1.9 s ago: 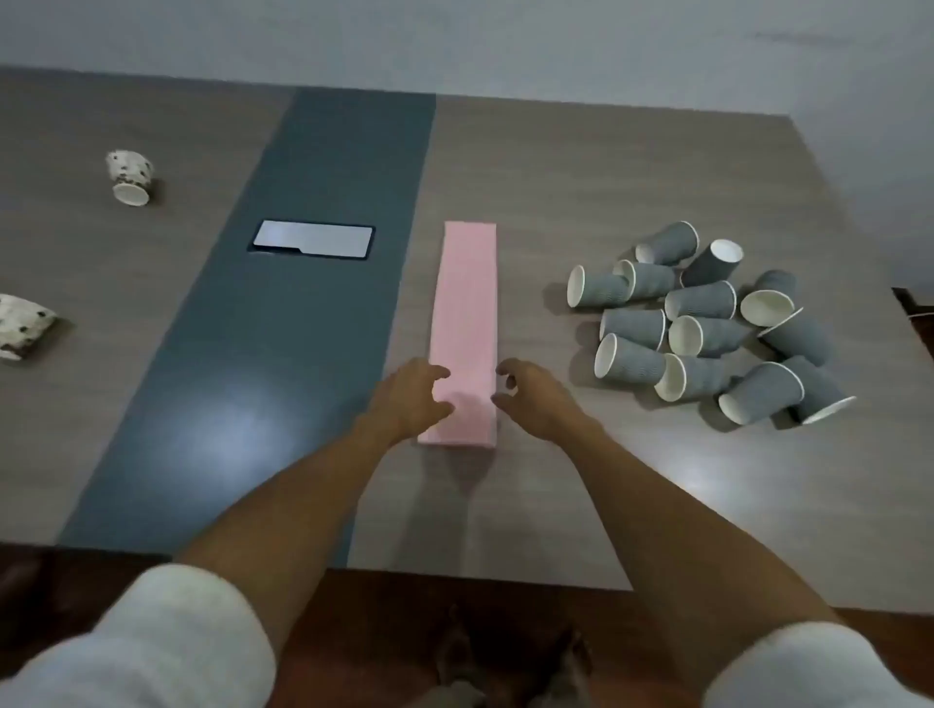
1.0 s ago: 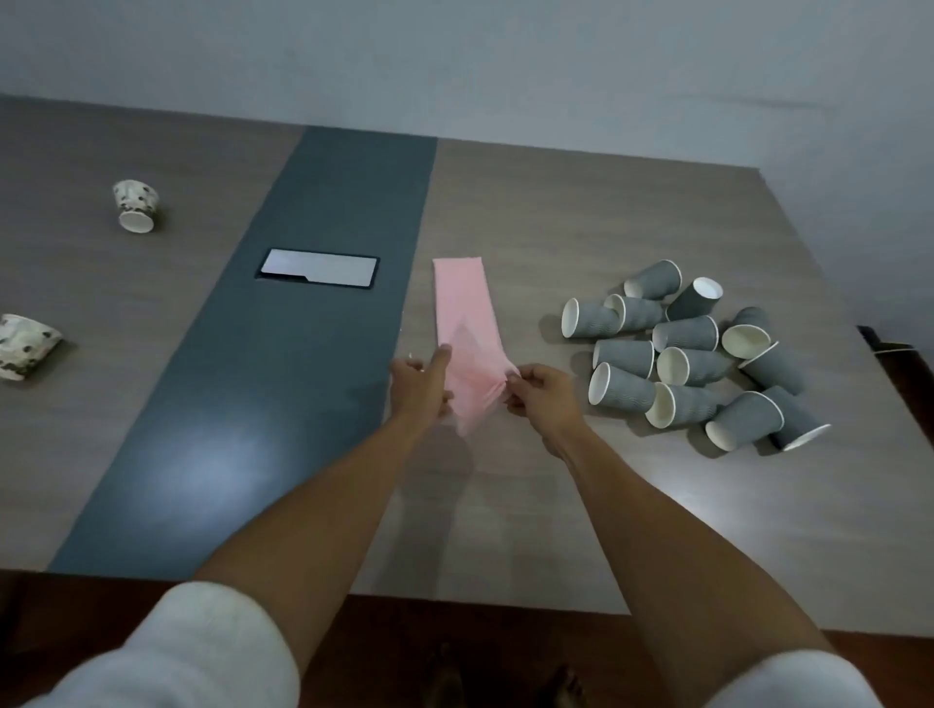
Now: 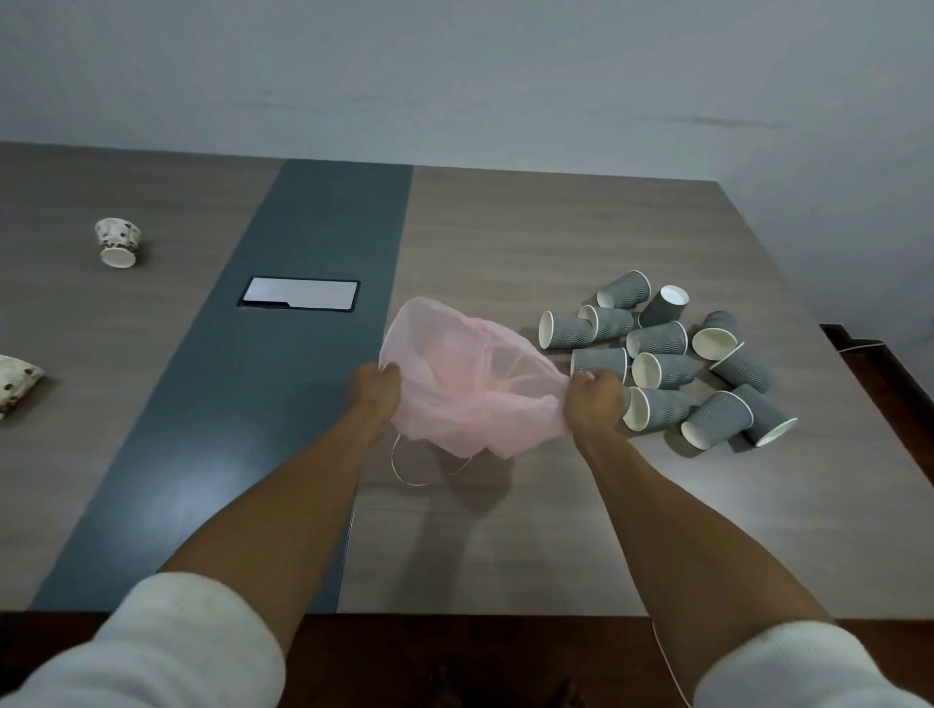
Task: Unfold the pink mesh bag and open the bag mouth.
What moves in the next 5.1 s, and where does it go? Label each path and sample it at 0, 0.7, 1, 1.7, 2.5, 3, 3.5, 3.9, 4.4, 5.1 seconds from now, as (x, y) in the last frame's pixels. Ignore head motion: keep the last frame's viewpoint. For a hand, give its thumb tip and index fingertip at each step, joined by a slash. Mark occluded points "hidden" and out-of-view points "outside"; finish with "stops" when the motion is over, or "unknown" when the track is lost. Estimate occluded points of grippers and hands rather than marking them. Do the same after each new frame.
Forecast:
pink mesh bag: (470, 382) (482, 391) (481, 372) (460, 415) (476, 383) (462, 391) (466, 387) (473, 353) (498, 357) (478, 320)
left hand: (392, 376)/(396, 382) (377, 334)/(397, 337) (373, 326)/(392, 324) (428, 402)/(378, 351) (371, 371)/(385, 371) (383, 375)/(393, 387) (357, 388)/(345, 364) (403, 371)/(404, 347) (448, 390)/(425, 335) (443, 317)/(412, 286)
right hand: (586, 377)/(580, 383) (617, 375)/(611, 366) (606, 368)/(593, 356) (511, 388)/(505, 385) (581, 380)/(573, 376) (527, 405)/(531, 399) (577, 376)/(586, 362) (549, 352)/(527, 338) (559, 342)/(529, 295) (576, 331)/(552, 313)

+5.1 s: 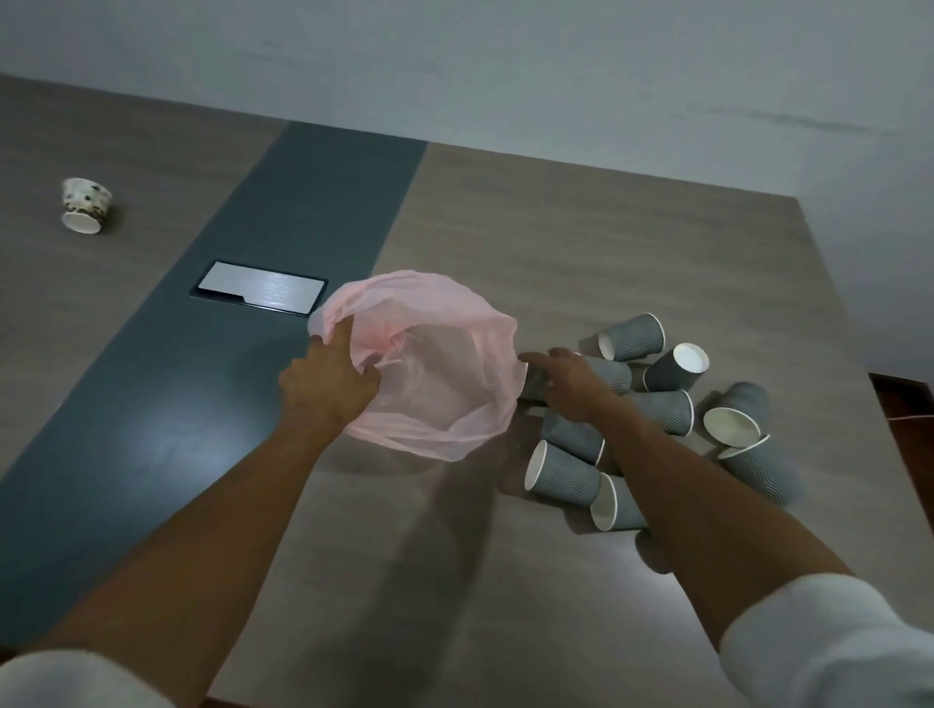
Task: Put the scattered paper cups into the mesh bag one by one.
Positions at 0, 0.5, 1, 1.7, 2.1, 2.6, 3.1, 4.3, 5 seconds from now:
pink mesh bag: (423, 365) (420, 361) (434, 356) (442, 357) (444, 360) (449, 361) (444, 355) (437, 351) (447, 352)
gray paper cup: (536, 380) (545, 319) (430, 365) stops
gray paper cup: (611, 375) (611, 375) (613, 373) (493, 359) (455, 395) stops
gray paper cup: (572, 436) (572, 436) (572, 436) (572, 436) (572, 436) (563, 369) (477, 342) (445, 322) (445, 322)
gray paper cup: (562, 474) (562, 474) (562, 474) (562, 474) (562, 474) (562, 474) (562, 474) (465, 344) (484, 363)
left hand: (374, 360)/(343, 317) (367, 367)/(359, 313) (396, 373)/(384, 318) (428, 376)/(407, 317) (438, 383)/(410, 328) (433, 386)/(429, 322) (424, 341)/(412, 297) (424, 283)/(423, 288) (422, 322)/(429, 295)
right hand: (548, 392)/(526, 361) (554, 331)/(560, 334) (566, 372)/(563, 357) (520, 349)/(517, 361) (577, 412)/(566, 390) (570, 378)/(580, 346) (498, 339)/(512, 330) (490, 327)/(481, 345) (635, 335)/(651, 326)

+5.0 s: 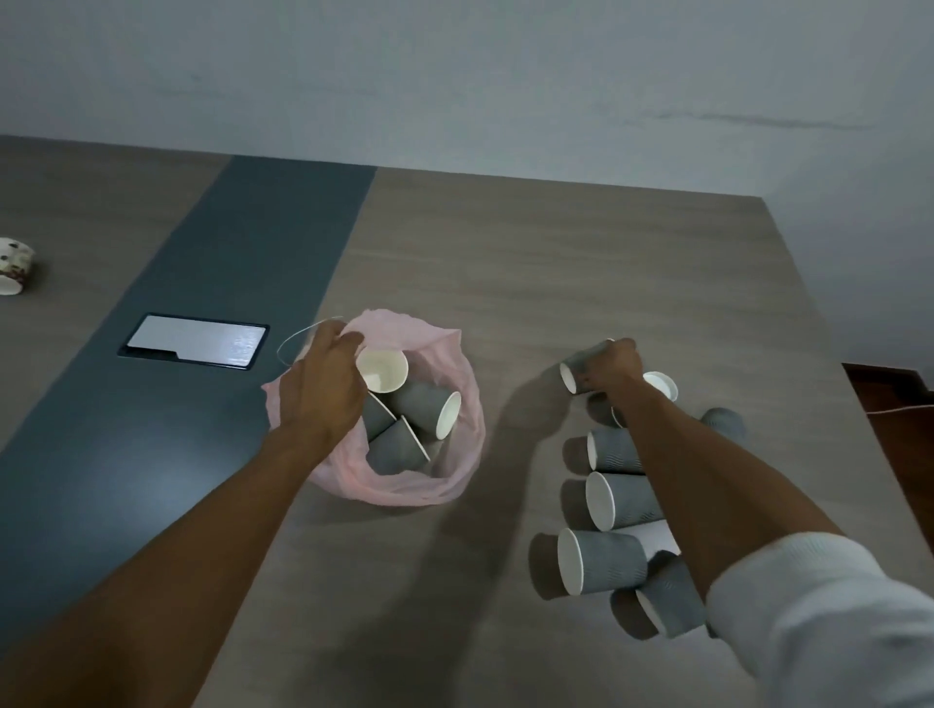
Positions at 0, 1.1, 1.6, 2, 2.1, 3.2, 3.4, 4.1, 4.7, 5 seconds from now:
pink mesh bag: (382, 409) (376, 425) (377, 430) (364, 420) (359, 419) (366, 427) (364, 434) (370, 440) (351, 440) (360, 430)
gray paper cup: (613, 450) (607, 465) (545, 423) (361, 397) (358, 401) (357, 431) stops
gray paper cup: (622, 501) (622, 501) (622, 501) (622, 501) (622, 501) (432, 431) (388, 487) (403, 496) stops
gray paper cup: (601, 562) (601, 562) (601, 562) (601, 562) (601, 562) (601, 562) (601, 562) (581, 550) (391, 453) (391, 453)
left hand: (351, 379)/(357, 348) (352, 389)/(350, 342) (341, 397)/(329, 343) (327, 386)/(323, 325) (322, 389)/(320, 325) (335, 398)/(324, 344) (332, 407)/(316, 356) (326, 413)/(307, 358) (312, 387)/(293, 346) (295, 392)/(271, 345)
right hand: (594, 367)/(612, 354) (630, 437)/(660, 427) (587, 391)/(575, 406) (406, 400)/(397, 403) (408, 410)/(407, 400) (476, 437)/(468, 432) (417, 501)/(412, 494) (575, 498)/(576, 485) (449, 451)/(435, 444) (458, 460)/(466, 465)

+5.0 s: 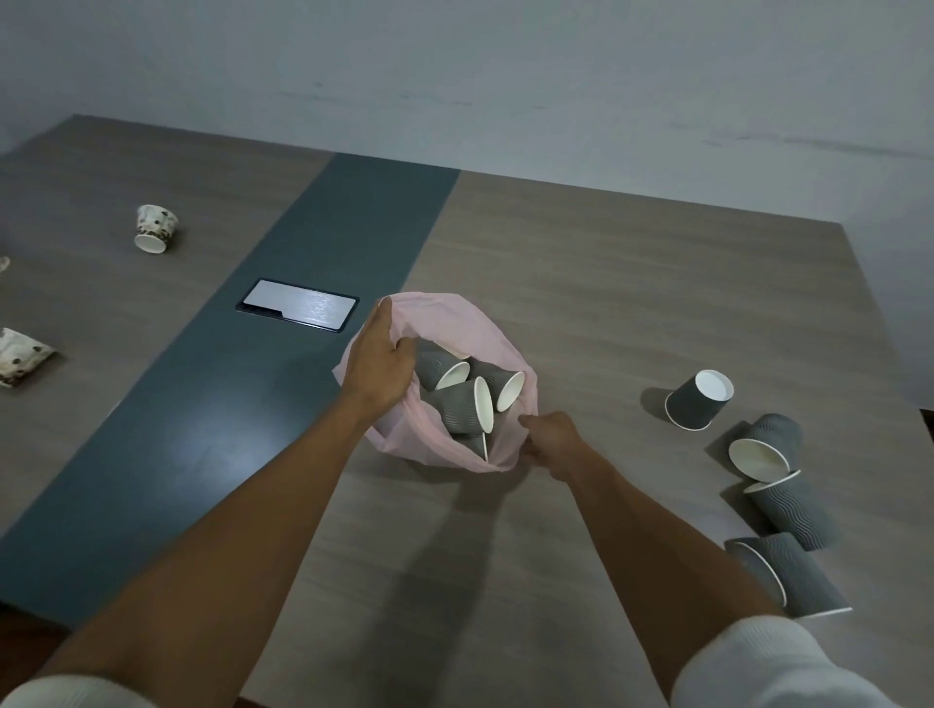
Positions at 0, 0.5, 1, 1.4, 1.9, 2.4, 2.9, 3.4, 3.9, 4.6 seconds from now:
pink mesh bag: (442, 384) (454, 348) (511, 369) (541, 384) (573, 393) (568, 398) (580, 406) (586, 415) (579, 414) (577, 387)
gray paper cup: (698, 400) (698, 400) (698, 400) (698, 400) (709, 403) (615, 364) (557, 408) (557, 408) hidden hidden
gray paper cup: (756, 572) (756, 572) (756, 572) (756, 572) (756, 572) (756, 572) (756, 572) (831, 675) (611, 400) (633, 407)
left hand: (400, 339)/(383, 300) (360, 310)/(350, 259) (418, 345)/(435, 307) (469, 364)/(466, 311) (521, 390)/(501, 332) (517, 396)/(503, 335) (551, 407)/(532, 336) (561, 428)/(541, 356) (541, 428)/(520, 351) (526, 393)/(503, 322)
right hand: (520, 425)/(525, 433) (566, 319)/(563, 324) (643, 349)/(648, 361) (673, 410)/(665, 424) (721, 418)/(722, 410) (650, 365)/(653, 371) (691, 500)/(683, 489) (737, 621)/(686, 564) (605, 380)/(615, 385) (699, 385)/(689, 392)

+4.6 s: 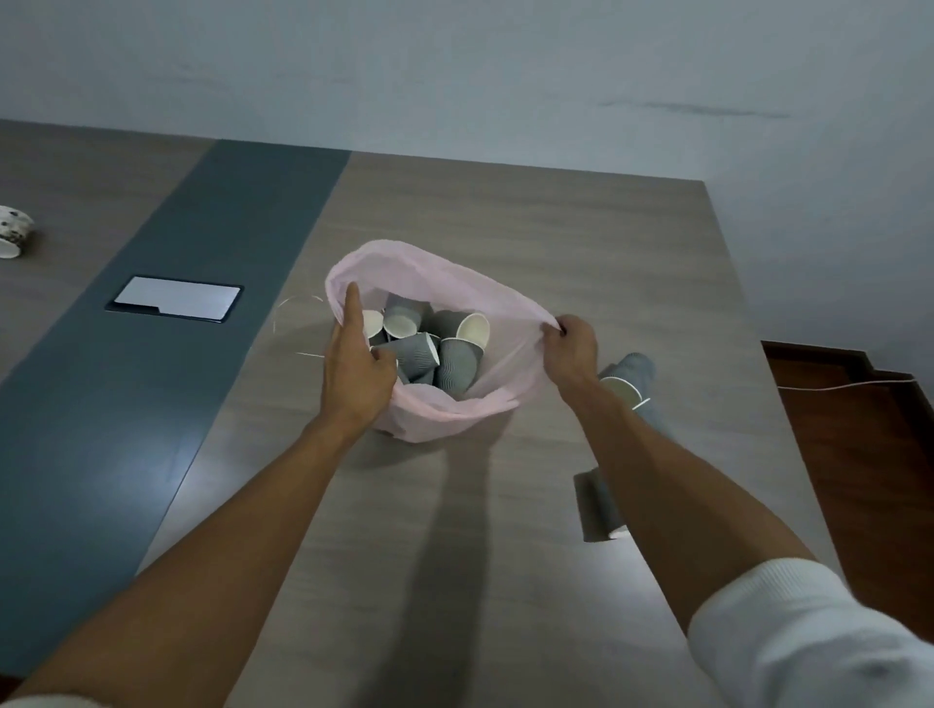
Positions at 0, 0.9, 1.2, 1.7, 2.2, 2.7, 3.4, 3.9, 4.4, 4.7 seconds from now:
pink mesh bag: (435, 343) (547, 349) (550, 357) (539, 369) (549, 362) (551, 360) (545, 368) (545, 369) (536, 380) (530, 390)
gray paper cup: (654, 419) (647, 433) (642, 453) (579, 336) (564, 398) stops
gray paper cup: (628, 380) (628, 380) (628, 380) (628, 380) (628, 380) (639, 386) (610, 329) (519, 375) (519, 375) hidden
gray paper cup: (609, 505) (609, 505) (609, 505) (609, 505) (609, 505) (609, 505) (609, 505) (534, 528) (537, 515) (559, 368)
left hand: (380, 352)/(347, 285) (470, 357)/(446, 291) (483, 368)/(457, 303) (496, 396)/(470, 322) (510, 367)/(457, 303) (491, 373)/(450, 309) (497, 389)/(455, 319) (486, 386)/(445, 307) (485, 407)/(437, 323) (491, 426)/(466, 340)
right hand: (551, 330)/(546, 339) (650, 422)/(642, 396) (637, 449)/(643, 435) (608, 371)/(612, 361) (653, 410)/(668, 399) (665, 413)/(658, 413) (669, 354)/(659, 365) (533, 496)/(539, 480) (557, 495)/(557, 494) (606, 370)/(610, 382)

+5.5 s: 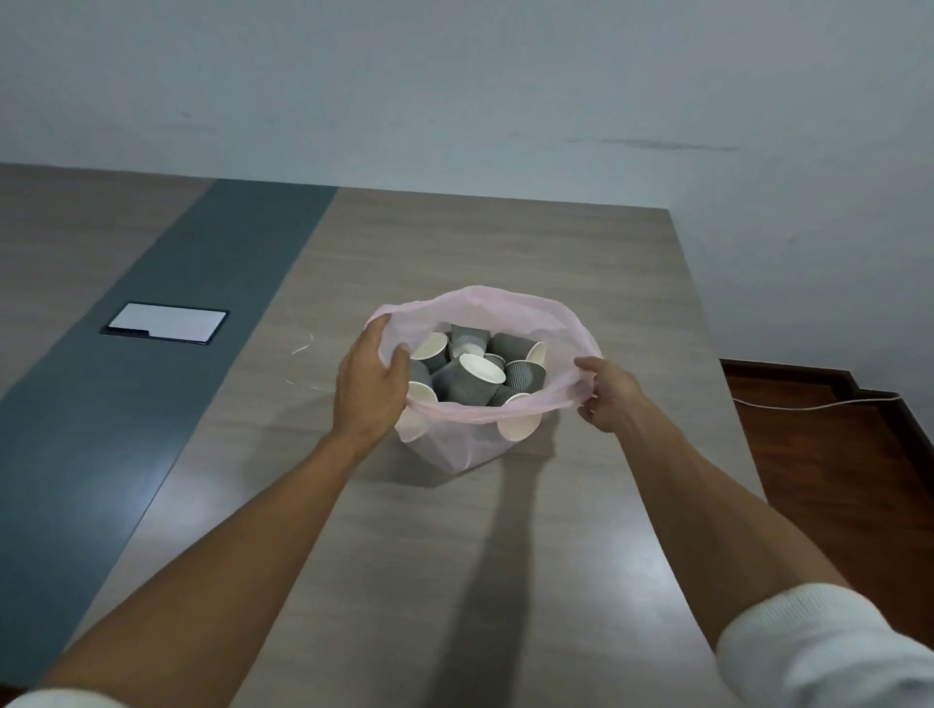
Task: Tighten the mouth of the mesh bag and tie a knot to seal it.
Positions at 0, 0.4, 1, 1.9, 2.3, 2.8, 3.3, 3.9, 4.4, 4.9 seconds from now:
pink mesh bag: (479, 380) (495, 334) (504, 367) (487, 411) (494, 421) (483, 430) (474, 438) (483, 441) (476, 440) (474, 442)
left hand: (397, 346)/(386, 314) (325, 249)/(346, 244) (323, 288)/(341, 275) (308, 300)/(315, 317) (504, 341)/(491, 354) (491, 393)/(488, 389) (491, 397)/(475, 402) (491, 405)/(474, 421) (498, 393)/(490, 408) (444, 384)/(412, 371)
right hand: (572, 361)/(578, 368) (662, 267)/(673, 252) (720, 297)/(686, 299) (664, 340)/(651, 348) (681, 344)/(671, 357) (533, 365)/(530, 385) (515, 388)/(516, 410) (589, 424)/(597, 435) (518, 400)/(535, 393) (478, 406)/(549, 371)

